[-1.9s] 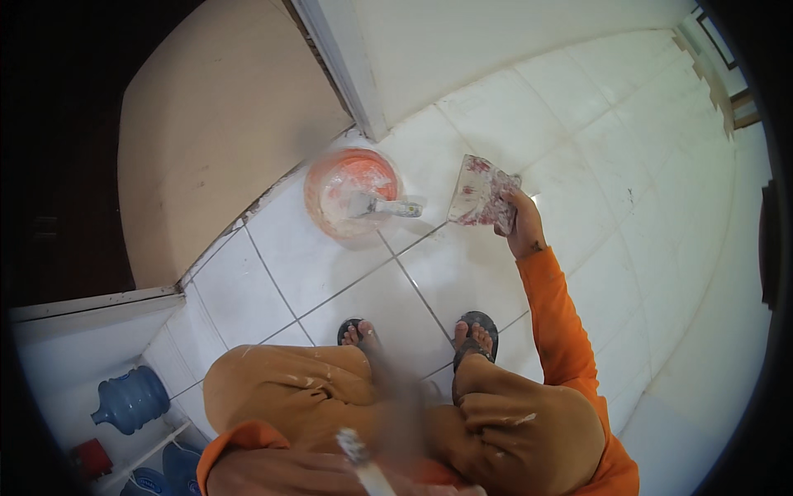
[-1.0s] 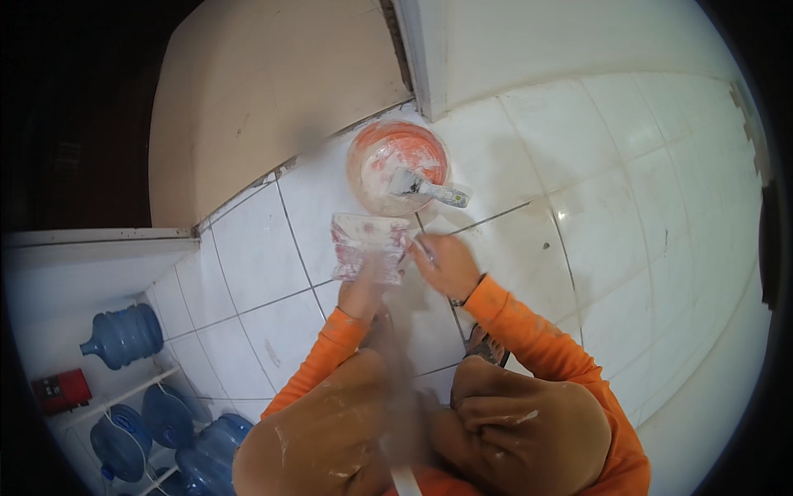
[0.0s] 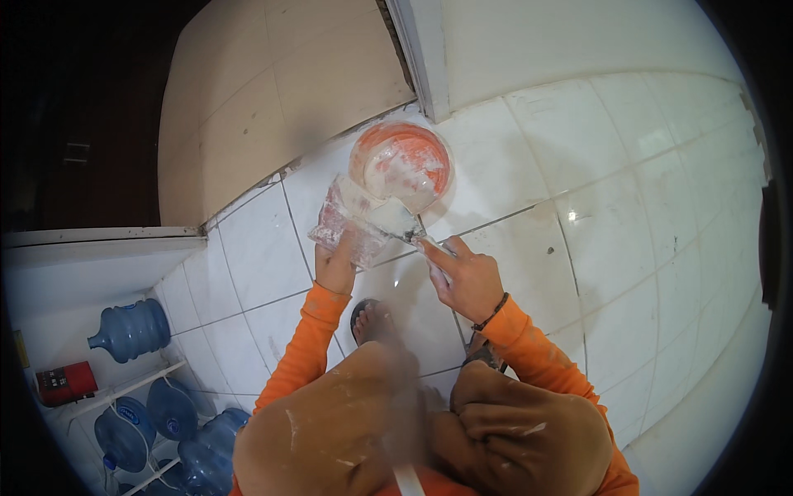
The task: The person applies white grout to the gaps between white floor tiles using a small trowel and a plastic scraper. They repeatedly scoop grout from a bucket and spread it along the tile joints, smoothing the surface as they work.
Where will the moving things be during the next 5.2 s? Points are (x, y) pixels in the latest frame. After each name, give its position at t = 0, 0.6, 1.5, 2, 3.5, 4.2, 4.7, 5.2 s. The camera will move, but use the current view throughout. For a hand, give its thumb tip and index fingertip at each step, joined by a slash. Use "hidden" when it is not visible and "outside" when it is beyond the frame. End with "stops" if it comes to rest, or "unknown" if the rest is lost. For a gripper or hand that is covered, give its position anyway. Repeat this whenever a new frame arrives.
pink plastic scraper: (348, 221) (339, 216) (362, 228) (355, 178) (371, 165) (362, 171) hidden hidden
small metal trowel: (409, 231) (400, 249) (452, 196) (455, 159) (441, 193) (468, 188) (462, 190) (460, 181)
orange grout bucket: (401, 169) (401, 169) (401, 169) (401, 169) (401, 169) (401, 182) (415, 186) (414, 188)
left hand: (348, 224)/(346, 202) (332, 226)/(335, 207) (349, 236)/(354, 218) (335, 184)/(345, 177) (345, 164)/(356, 159) (356, 178)/(360, 172) (407, 210)/(400, 188) (411, 224)/(410, 208)
right hand: (440, 273)/(423, 243) (436, 289)/(415, 260) (467, 221)/(468, 200) (469, 172)/(473, 181) (451, 203)/(448, 202) (480, 196)/(477, 204) (469, 187)/(457, 189) (464, 184)/(453, 179)

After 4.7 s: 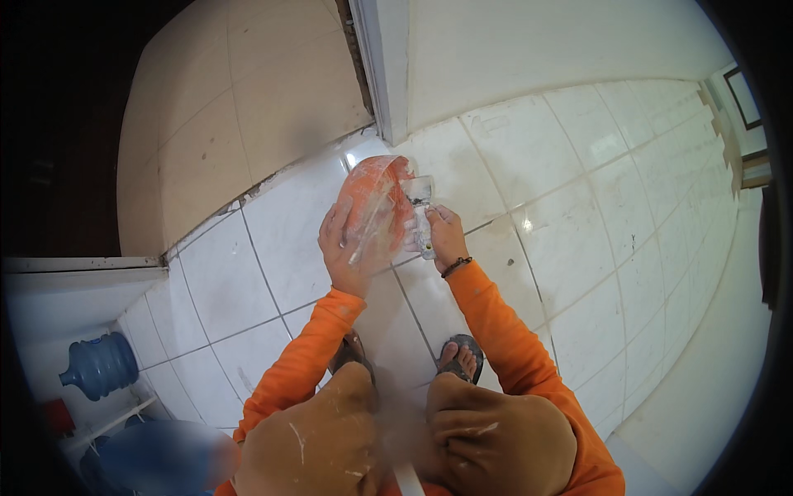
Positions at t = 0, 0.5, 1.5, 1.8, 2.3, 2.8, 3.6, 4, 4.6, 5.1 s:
pink plastic scraper: hidden hidden (221, 317) (207, 332) (211, 328) stops
small metal trowel: (421, 211) (419, 202) (373, 195) (304, 218) (279, 204) (280, 199) (275, 194) (299, 181) (290, 186) (282, 190)
orange grout bucket: (375, 211) (374, 212) (241, 299) stops
left hand: (369, 235)/(361, 213) (373, 248)/(372, 233) (211, 323)/(216, 315) (198, 334)/(206, 324) (200, 332)/(207, 323) stops
right hand: (428, 208)/(416, 211) (423, 206)/(412, 201) (378, 208)/(375, 190) (303, 228)/(309, 208) (287, 225)/(286, 204) (285, 224)/(286, 217) (293, 191)/(289, 189) (321, 179)/(321, 177) (306, 179)/(308, 176) (300, 183)/(300, 180)

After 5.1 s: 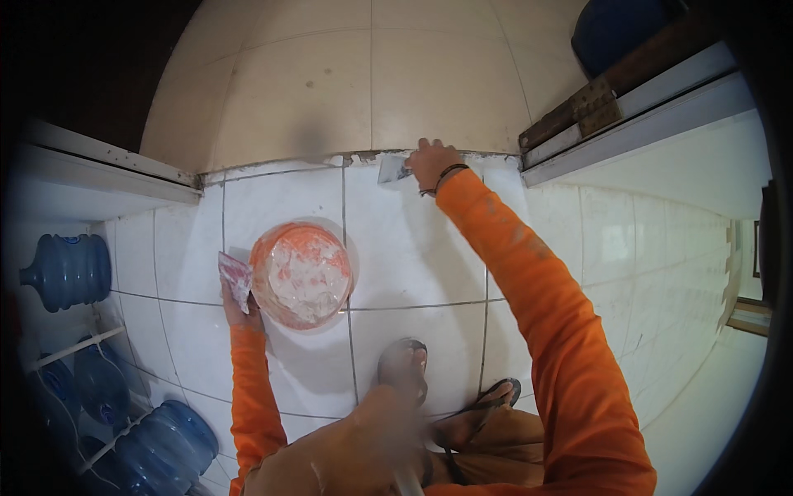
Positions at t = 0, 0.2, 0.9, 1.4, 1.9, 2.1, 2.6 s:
small metal trowel: (395, 170) (438, 171) (388, 180) (397, 171) (417, 170) (436, 173) (435, 177)
right hand: (423, 174)/(420, 169) (465, 187)/(453, 174) (396, 220)/(396, 198) (430, 189)/(415, 179) (456, 182)/(435, 172) (473, 195)/(456, 180) (453, 207)/(448, 191)

